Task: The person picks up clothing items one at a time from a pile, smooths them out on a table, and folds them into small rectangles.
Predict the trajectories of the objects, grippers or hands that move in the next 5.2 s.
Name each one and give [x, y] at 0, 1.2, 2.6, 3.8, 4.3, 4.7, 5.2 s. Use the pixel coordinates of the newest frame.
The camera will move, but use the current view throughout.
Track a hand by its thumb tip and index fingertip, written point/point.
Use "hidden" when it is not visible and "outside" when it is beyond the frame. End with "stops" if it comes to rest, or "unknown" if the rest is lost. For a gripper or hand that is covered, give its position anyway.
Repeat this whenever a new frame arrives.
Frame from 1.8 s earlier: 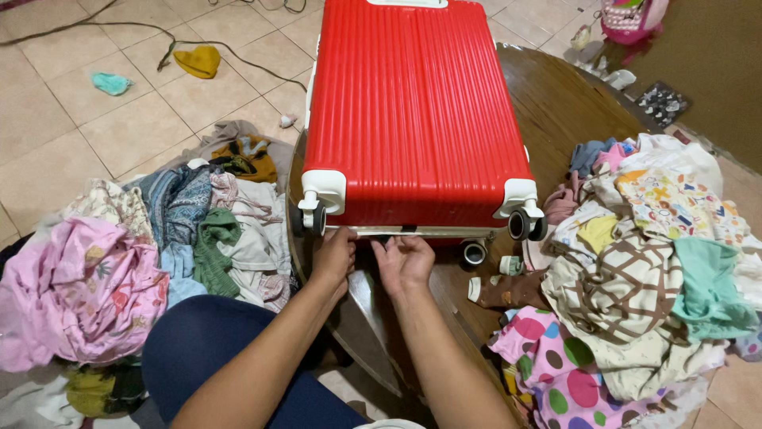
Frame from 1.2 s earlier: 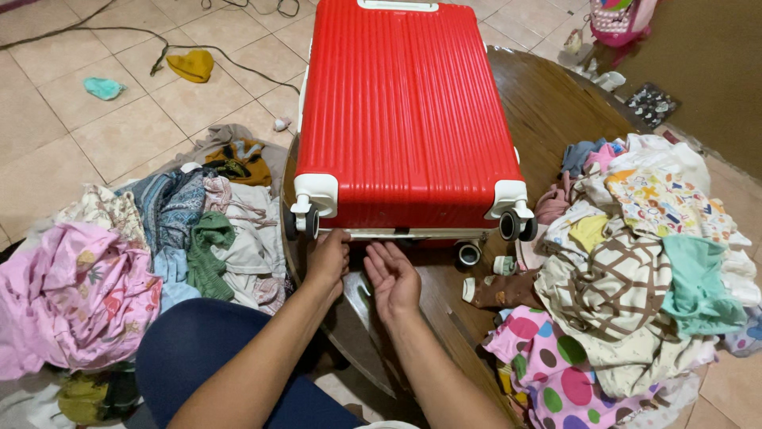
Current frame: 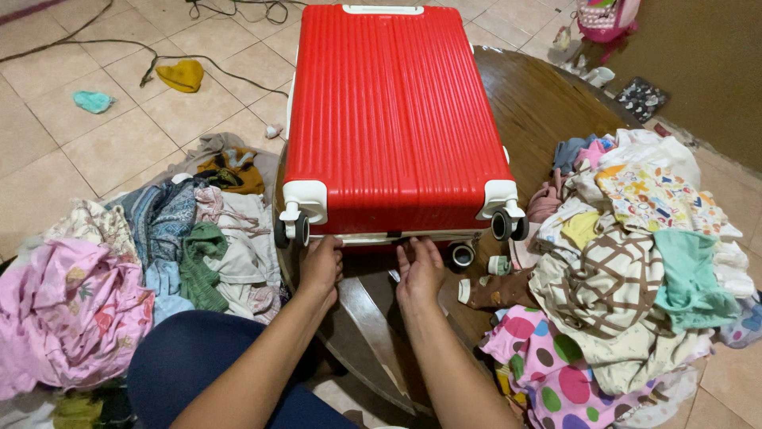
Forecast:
red hard-shell suitcase: [393, 119] [391, 119] [394, 124] [418, 126] [424, 120] [430, 113] [421, 114]
left hand: [337, 241]/[338, 246] [335, 242]/[339, 246] [323, 245]/[319, 248] [384, 272]/[381, 245] [347, 217]/[343, 184] [353, 164]/[352, 136] [351, 153]/[339, 144]
right hand: [416, 241]/[420, 237] [428, 238]/[422, 232] [397, 255]/[401, 256] [408, 267]/[413, 262] [490, 251]/[492, 247] [498, 251]/[500, 252] [473, 259]/[476, 259]

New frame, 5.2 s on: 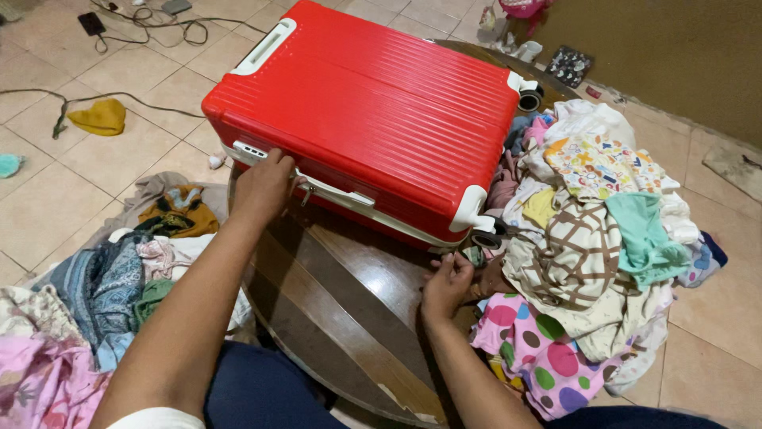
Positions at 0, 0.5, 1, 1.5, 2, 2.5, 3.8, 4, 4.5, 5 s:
red hard-shell suitcase: [367, 123] [370, 122] [373, 123] [370, 121] [367, 126] [353, 136] [60, 134] [1, 139] outside outside
left hand: [303, 178]/[288, 170] [301, 176]/[289, 169] [306, 176]/[294, 168] [273, 182]/[255, 166] [292, 214]/[274, 196] [307, 216]/[292, 214] [185, 227]/[208, 222] [146, 227]/[164, 213] [94, 244]/[106, 226] [96, 245]/[124, 233]
right hand: [449, 256]/[452, 255] [385, 244]/[389, 237] [316, 205]/[319, 200] [305, 191]/[299, 165] [291, 194]/[306, 185] [284, 209]/[304, 203] [105, 259]/[124, 235] [84, 257]/[99, 239] [64, 251]/[55, 245] [85, 252]/[77, 241]

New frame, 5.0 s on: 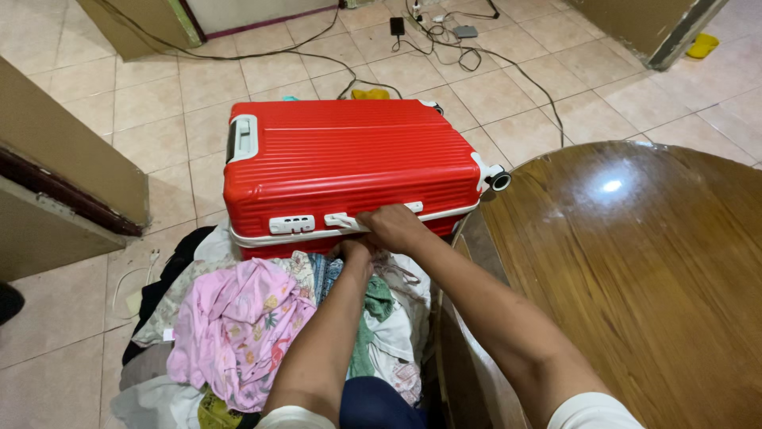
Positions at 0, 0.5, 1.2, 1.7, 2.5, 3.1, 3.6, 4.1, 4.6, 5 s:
red hard-shell suitcase: [352, 173] [354, 179] [348, 182] [345, 180] [341, 181] [346, 196] stops
left hand: [354, 221]/[368, 217] [358, 223]/[372, 218] [357, 226]/[338, 233] [347, 208]/[339, 192] [341, 202]/[328, 189] [354, 208]/[332, 178] [477, 266]/[501, 231] outside/[742, 364] outside outside
right hand: [369, 236]/[368, 225] [362, 232]/[364, 225] [362, 220]/[350, 191] [356, 223]/[345, 187] [392, 266]/[388, 229] [414, 278]/[408, 235] [525, 327]/[543, 285] outside outside outside

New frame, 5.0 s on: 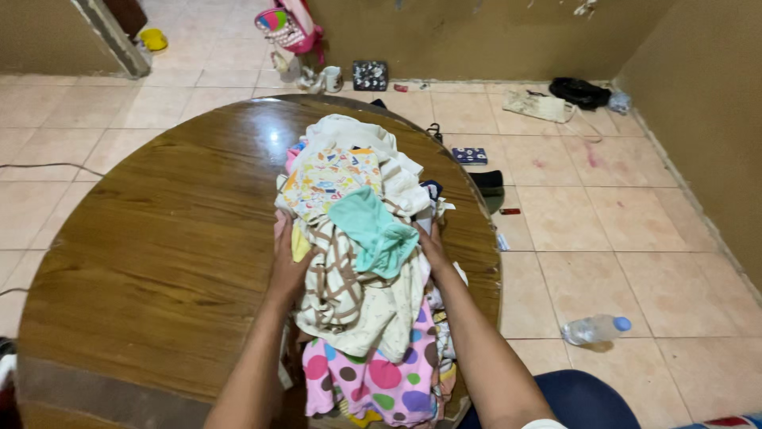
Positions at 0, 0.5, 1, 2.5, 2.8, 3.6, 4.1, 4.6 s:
pile of clothes with checked and polka-dot pieces: [360, 262] [227, 286] [126, 305] [84, 313] [106, 297] [130, 264] [140, 239] [125, 240]
mint green underpants: [374, 230] [226, 247] [97, 261] [46, 266] [87, 262] [106, 231] [99, 209] outside
left hand: [321, 250]/[288, 214] [158, 284]/[132, 262] [109, 316]/[12, 302] outside/[71, 396] [173, 398]/[86, 387] [115, 361]/[103, 343] [72, 316]/[36, 307] [93, 341]/[65, 335]
right hand: [416, 226]/[419, 216] [280, 235]/[297, 218] [181, 248]/[223, 228] [97, 178]/[119, 160] [122, 190]/[134, 155] [189, 204]/[203, 196] [195, 211]/[225, 204] [80, 260]/[28, 241]

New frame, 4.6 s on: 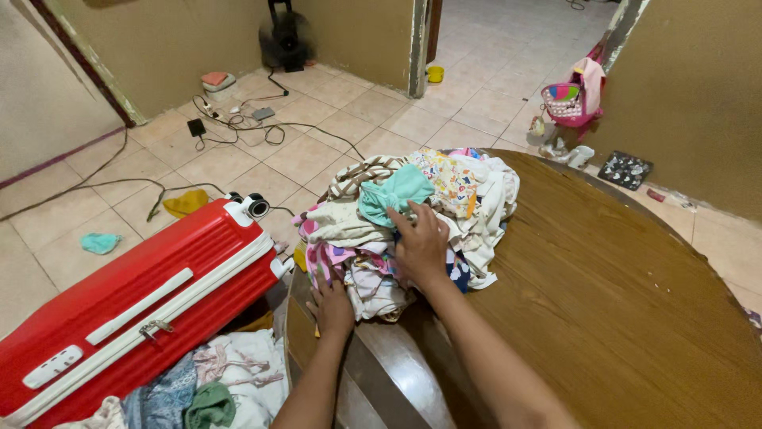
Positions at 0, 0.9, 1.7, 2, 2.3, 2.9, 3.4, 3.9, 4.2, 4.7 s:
mint green underpants: [395, 194] [499, 386] [517, 422] [551, 413] [549, 403] outside outside outside [543, 428] [526, 390]
left hand: [348, 290]/[334, 274] [498, 379]/[493, 354] [470, 378]/[460, 381] [502, 412]/[489, 393] [503, 386]/[500, 382] [511, 395]/[501, 372] [507, 416]/[508, 394] outside/[518, 402] outside/[512, 393] [498, 408]/[495, 388]
right hand: [408, 240]/[394, 211] [524, 372]/[505, 347] [586, 426]/[585, 418] outside/[603, 405] [617, 411]/[612, 397] [615, 412]/[604, 379] [558, 415]/[556, 388] outside/[542, 405] [570, 414]/[574, 387] [557, 419]/[566, 388]

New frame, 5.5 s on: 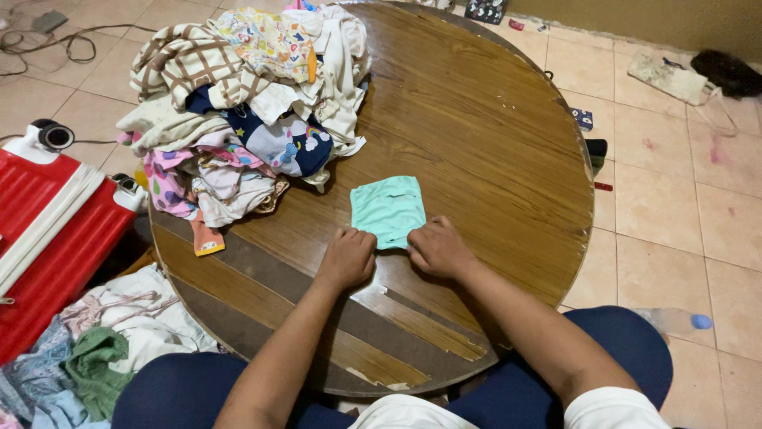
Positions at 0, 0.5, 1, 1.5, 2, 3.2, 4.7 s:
mint green underpants: [388, 213] [387, 213] [392, 225] [392, 224] [393, 226] [403, 253] [403, 241]
left hand: [371, 252]/[370, 247] [365, 239]/[370, 229] [365, 234]/[359, 219] [366, 241]/[374, 225] [381, 255]/[381, 230] [374, 235]/[372, 231] [393, 262]/[391, 232]
right hand: [409, 250]/[413, 242] [415, 248]/[416, 239] [419, 234]/[421, 230] [409, 239]/[405, 217] [389, 280]/[407, 236] [421, 236]/[420, 223] [400, 266]/[414, 224]

